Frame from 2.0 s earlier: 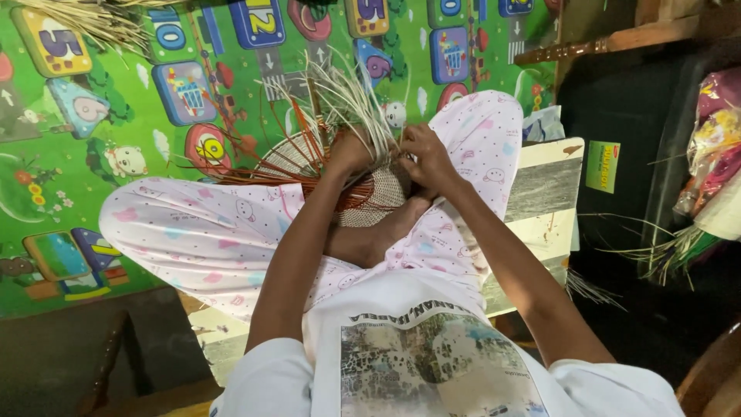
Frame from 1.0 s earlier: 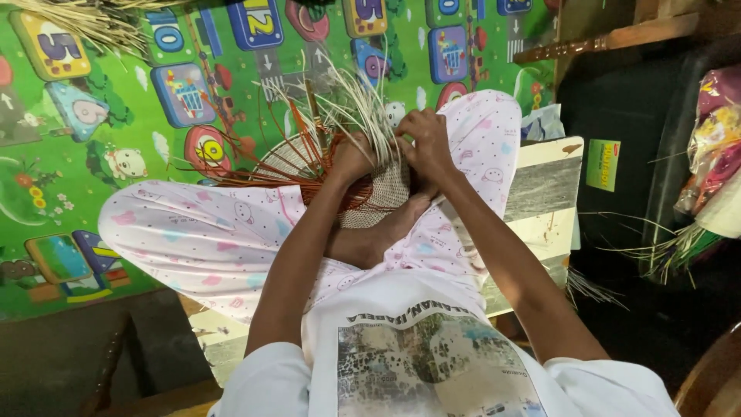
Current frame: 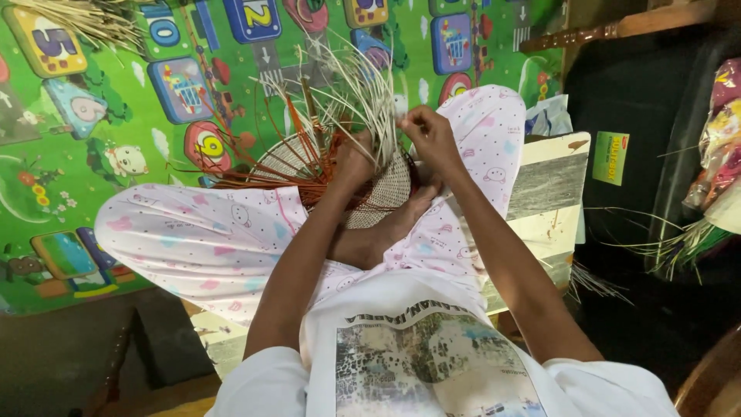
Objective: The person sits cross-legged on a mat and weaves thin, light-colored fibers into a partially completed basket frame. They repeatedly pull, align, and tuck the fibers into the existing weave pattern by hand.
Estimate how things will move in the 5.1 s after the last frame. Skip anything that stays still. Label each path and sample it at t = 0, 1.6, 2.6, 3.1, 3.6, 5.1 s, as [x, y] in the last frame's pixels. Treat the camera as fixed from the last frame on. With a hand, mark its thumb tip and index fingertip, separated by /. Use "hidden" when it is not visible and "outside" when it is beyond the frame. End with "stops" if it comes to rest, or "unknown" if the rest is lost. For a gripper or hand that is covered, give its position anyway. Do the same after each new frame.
bunch of pale weaving fibers: [373, 110] [383, 158] [394, 175] [399, 174] [393, 174] [389, 177]
right hand: [398, 128]/[400, 129] [546, 352]/[511, 337] [397, 127]/[399, 126] [432, 127]/[422, 116] [404, 155]/[392, 150] [400, 156]/[392, 153]

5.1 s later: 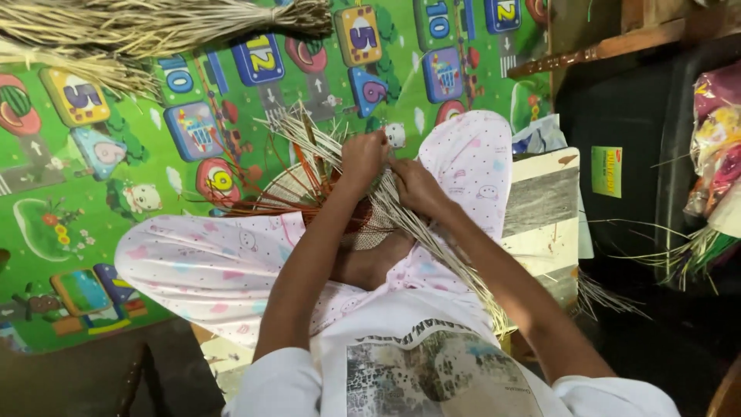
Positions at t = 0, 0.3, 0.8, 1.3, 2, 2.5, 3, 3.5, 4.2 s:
bunch of pale weaving fibers: [388, 197] [396, 199] [384, 192] [375, 185] [372, 172] [376, 170] [382, 177] stops
left hand: [391, 152]/[387, 151] [390, 167]/[387, 169] [326, 228]/[322, 230] [297, 218]/[295, 221] [350, 198]/[348, 198] [352, 220]/[349, 226] [328, 235]/[321, 238] [247, 226]/[246, 218] [252, 331]/[250, 342]
right hand: [396, 177]/[388, 174] [398, 170]/[390, 163] [382, 176]/[380, 169] [357, 201]/[345, 191] [370, 195]/[368, 192] [362, 182]/[365, 178] [347, 243]/[336, 233] [355, 255]/[340, 241] [354, 247]/[332, 232]

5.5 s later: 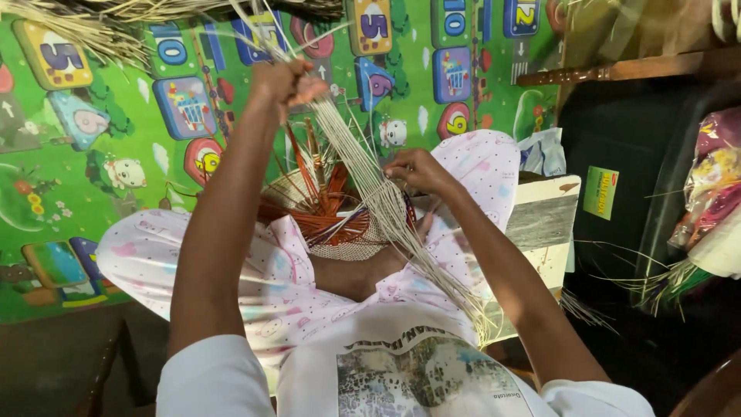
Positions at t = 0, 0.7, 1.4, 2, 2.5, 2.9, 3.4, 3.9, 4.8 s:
bunch of pale weaving fibers: [373, 185] [352, 144] [346, 133] [346, 137] [344, 140] [348, 142] [347, 142] [351, 152] [347, 143]
left hand: [303, 65]/[312, 72] [354, 195]/[352, 200] [363, 210]/[363, 202] [365, 204]/[358, 202] [367, 208]/[361, 204] [366, 202]/[355, 194] [368, 199]/[360, 191] [368, 206]/[363, 189] [374, 211]/[360, 193]
right hand: [388, 173]/[386, 173] [421, 177]/[409, 164] [371, 193]/[377, 186] [371, 186]/[378, 185] [361, 185]/[372, 181] [376, 200]/[378, 192] [381, 202]/[376, 196] [374, 206]/[379, 201] [370, 183]/[376, 179]

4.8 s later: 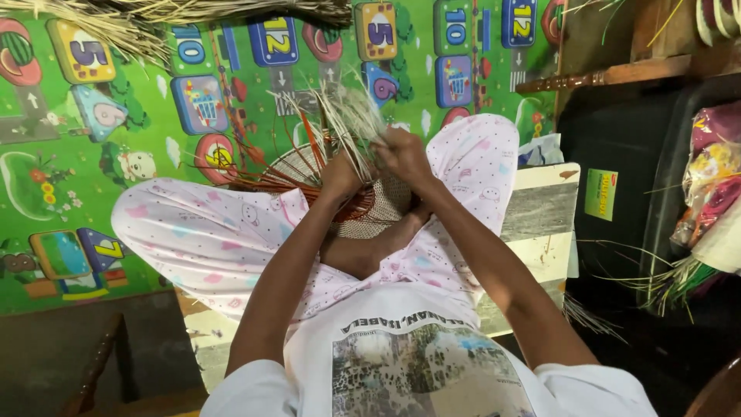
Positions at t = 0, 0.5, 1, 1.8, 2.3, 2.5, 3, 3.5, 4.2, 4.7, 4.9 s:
left hand: [379, 175]/[365, 162] [387, 168]/[373, 163] [380, 166]/[372, 165] [384, 172]/[382, 152] [391, 172]/[381, 148] [389, 177]/[383, 156] [385, 171]/[381, 159] [394, 157]/[380, 134] [387, 168]/[382, 152] stops
right hand: [375, 159]/[381, 155] [372, 156]/[384, 157] [379, 153]/[383, 147] [385, 176]/[388, 171] [386, 166]/[388, 165] [388, 153]/[392, 148] [389, 158]/[393, 158] [389, 161]/[393, 157] [390, 152]/[396, 152] [386, 148]/[393, 148] [389, 170]/[396, 166]

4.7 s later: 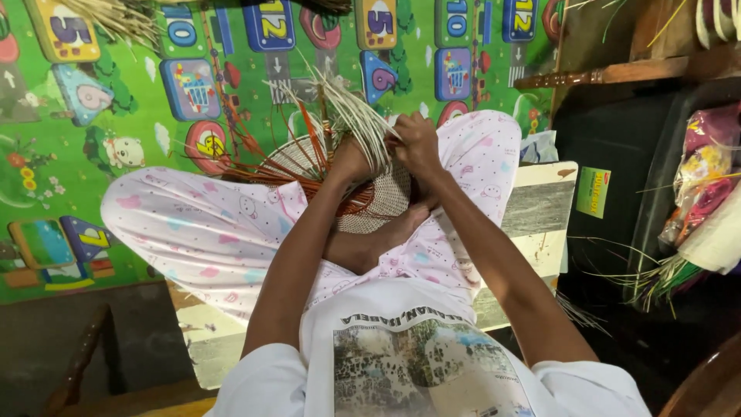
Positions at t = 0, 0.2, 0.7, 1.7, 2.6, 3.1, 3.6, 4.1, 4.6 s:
bunch of pale weaving fibers: [364, 122] [366, 122] [363, 124] [370, 123] [371, 123] [365, 122] [390, 165] [405, 186] [397, 183]
left hand: [390, 159]/[384, 144] [392, 161]/[388, 144] [392, 156]/[380, 144] [381, 150]/[371, 161] [380, 153]/[371, 160] [340, 72]/[332, 78] [263, 8]/[245, 8] [400, 164]/[402, 154] [401, 155]/[394, 152]
right hand: [387, 143]/[394, 143] [390, 165]/[398, 161] [391, 156]/[397, 153] [394, 141]/[394, 128] [402, 151]/[397, 148] [423, 163]/[432, 167] [508, 321]/[490, 331] [428, 171]/[424, 157] [399, 147]/[401, 145]

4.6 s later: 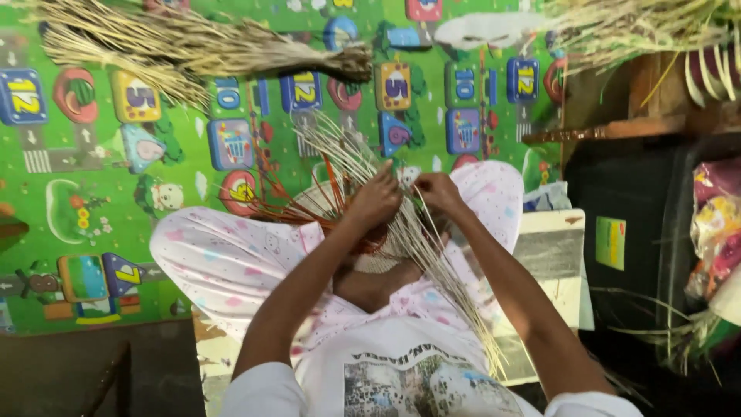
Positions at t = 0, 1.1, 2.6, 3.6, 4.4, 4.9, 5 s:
bunch of pale weaving fibers: [405, 222] [404, 233] [409, 231] [415, 245] [402, 225] stops
left hand: [408, 196]/[402, 194] [406, 184]/[398, 185] [410, 191]/[407, 191] [404, 228]/[402, 225] [341, 253]/[335, 253] [335, 247]/[326, 247] [290, 226]/[278, 230]
right hand: [409, 191]/[411, 189] [423, 194]/[433, 185] [433, 171]/[431, 169] [406, 200]/[402, 201] [401, 194]/[400, 181] [362, 263]/[355, 258] [365, 267]/[358, 262]

